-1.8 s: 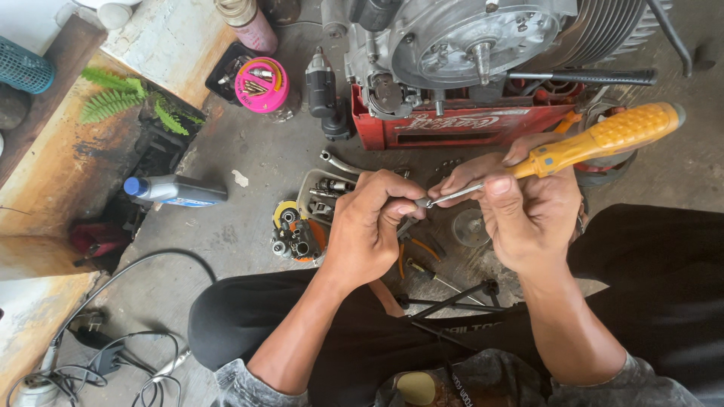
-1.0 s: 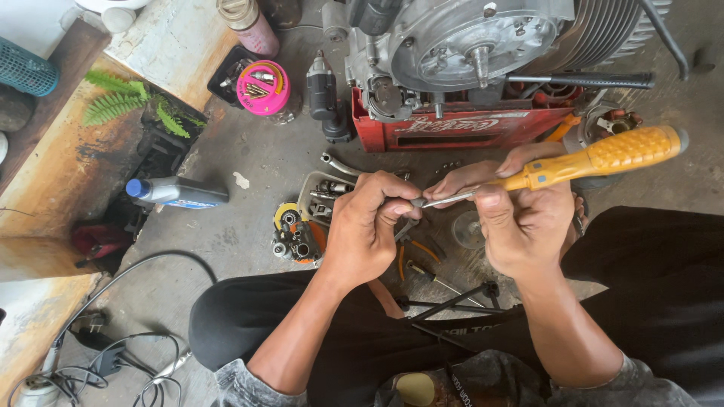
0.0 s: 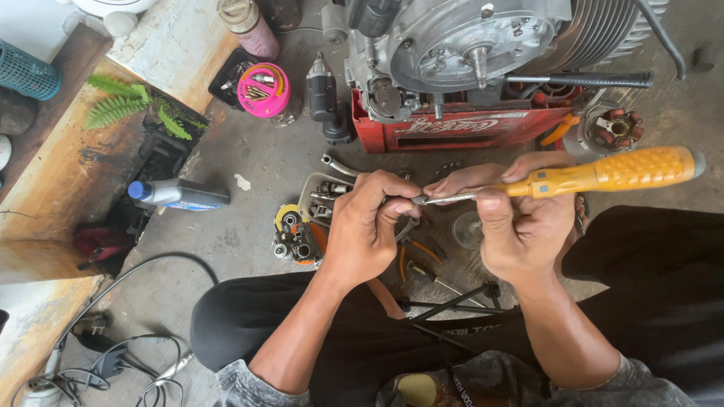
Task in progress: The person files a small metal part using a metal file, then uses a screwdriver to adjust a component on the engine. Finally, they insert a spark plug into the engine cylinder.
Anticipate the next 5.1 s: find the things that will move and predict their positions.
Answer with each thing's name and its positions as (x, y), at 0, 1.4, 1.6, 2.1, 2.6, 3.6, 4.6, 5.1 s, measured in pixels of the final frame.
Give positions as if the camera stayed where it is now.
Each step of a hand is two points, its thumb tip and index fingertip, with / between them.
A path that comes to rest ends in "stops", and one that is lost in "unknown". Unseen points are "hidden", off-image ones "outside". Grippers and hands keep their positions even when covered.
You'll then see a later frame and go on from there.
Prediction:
yellow-handled file: (577, 179) (399, 201) (399, 212) (407, 222) (419, 242) stops
small metal slide with spring and rod: (417, 201) (394, 180) (374, 172) (384, 172) (415, 138) outside outside outside
left hand: (403, 193)/(415, 198) (391, 184)/(406, 174) (371, 169)/(370, 134) (384, 168)/(385, 145) (405, 131)/(398, 103) outside outside outside
right hand: (490, 196)/(512, 181) (392, 204)/(392, 196) (406, 236)/(411, 214) (415, 238)/(421, 224) (429, 167)/(428, 122) outside outside outside

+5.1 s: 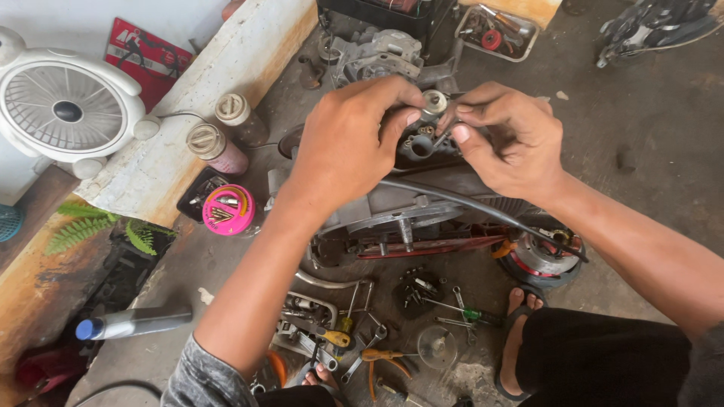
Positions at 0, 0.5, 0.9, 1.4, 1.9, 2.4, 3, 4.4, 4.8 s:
small metal slide with spring and rod: (446, 128) (455, 139) (448, 140) (445, 128) (443, 133) (442, 138) hidden (444, 139) (442, 139)
left hand: (408, 113)/(413, 106) outside/(405, 10) (420, 126)/(431, 127) (425, 128)/(438, 130) (429, 141)/(432, 135) (433, 143)/(438, 135) (445, 144)/(443, 134) (402, 124)/(417, 125) (402, 123)/(417, 125)
right hand: (454, 128)/(468, 123) (459, 130)/(472, 128) (460, 136)/(451, 131) (454, 136)/(459, 129) (436, 124)/(460, 133) (456, 134)/(445, 129) (461, 128)/(448, 120) (448, 130)/(459, 134) (446, 127)/(465, 134)

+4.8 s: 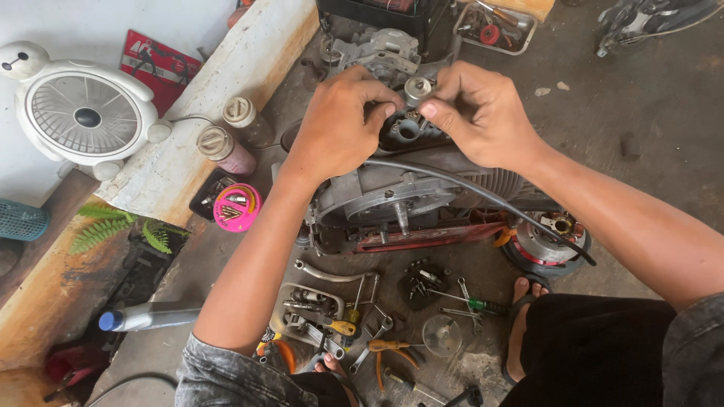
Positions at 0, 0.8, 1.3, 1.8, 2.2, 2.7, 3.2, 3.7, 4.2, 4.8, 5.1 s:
small metal slide with spring and rod: (423, 118) (425, 120) (424, 121) (424, 120) (423, 120) (424, 121) (424, 122) (470, 201) (521, 290) hidden hidden
left hand: (388, 107)/(402, 108) (387, 107)/(402, 109) (387, 107)/(402, 109) (386, 106)/(401, 108) (386, 107)/(401, 108) (388, 109)/(402, 109) (388, 110)/(404, 109) (391, 106)/(400, 106) (399, 301)/(406, 290) (384, 332)/(384, 314) (386, 325)/(389, 307)
right hand: (426, 106)/(445, 113) (426, 108)/(442, 109) (430, 106)/(428, 105) (431, 105)/(425, 104) (433, 104)/(421, 101) (431, 107)/(436, 112) (428, 107)/(449, 113) (449, 89)/(439, 90) (481, 300)/(475, 284) (434, 276)/(433, 264) (428, 282)/(429, 272)

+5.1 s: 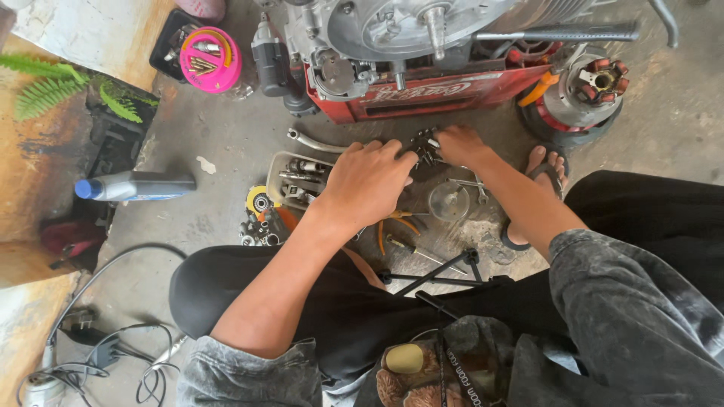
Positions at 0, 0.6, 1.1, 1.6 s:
spark plug: (433, 144) (400, 149) (377, 164) (306, 144)
left hand: (405, 180)/(407, 162) (384, 171)/(384, 138) (356, 171)/(371, 134) (309, 155)/(300, 138)
right hand: (438, 152)/(438, 141) (405, 153)/(407, 146) (376, 158)/(372, 152) (378, 145)/(378, 148)

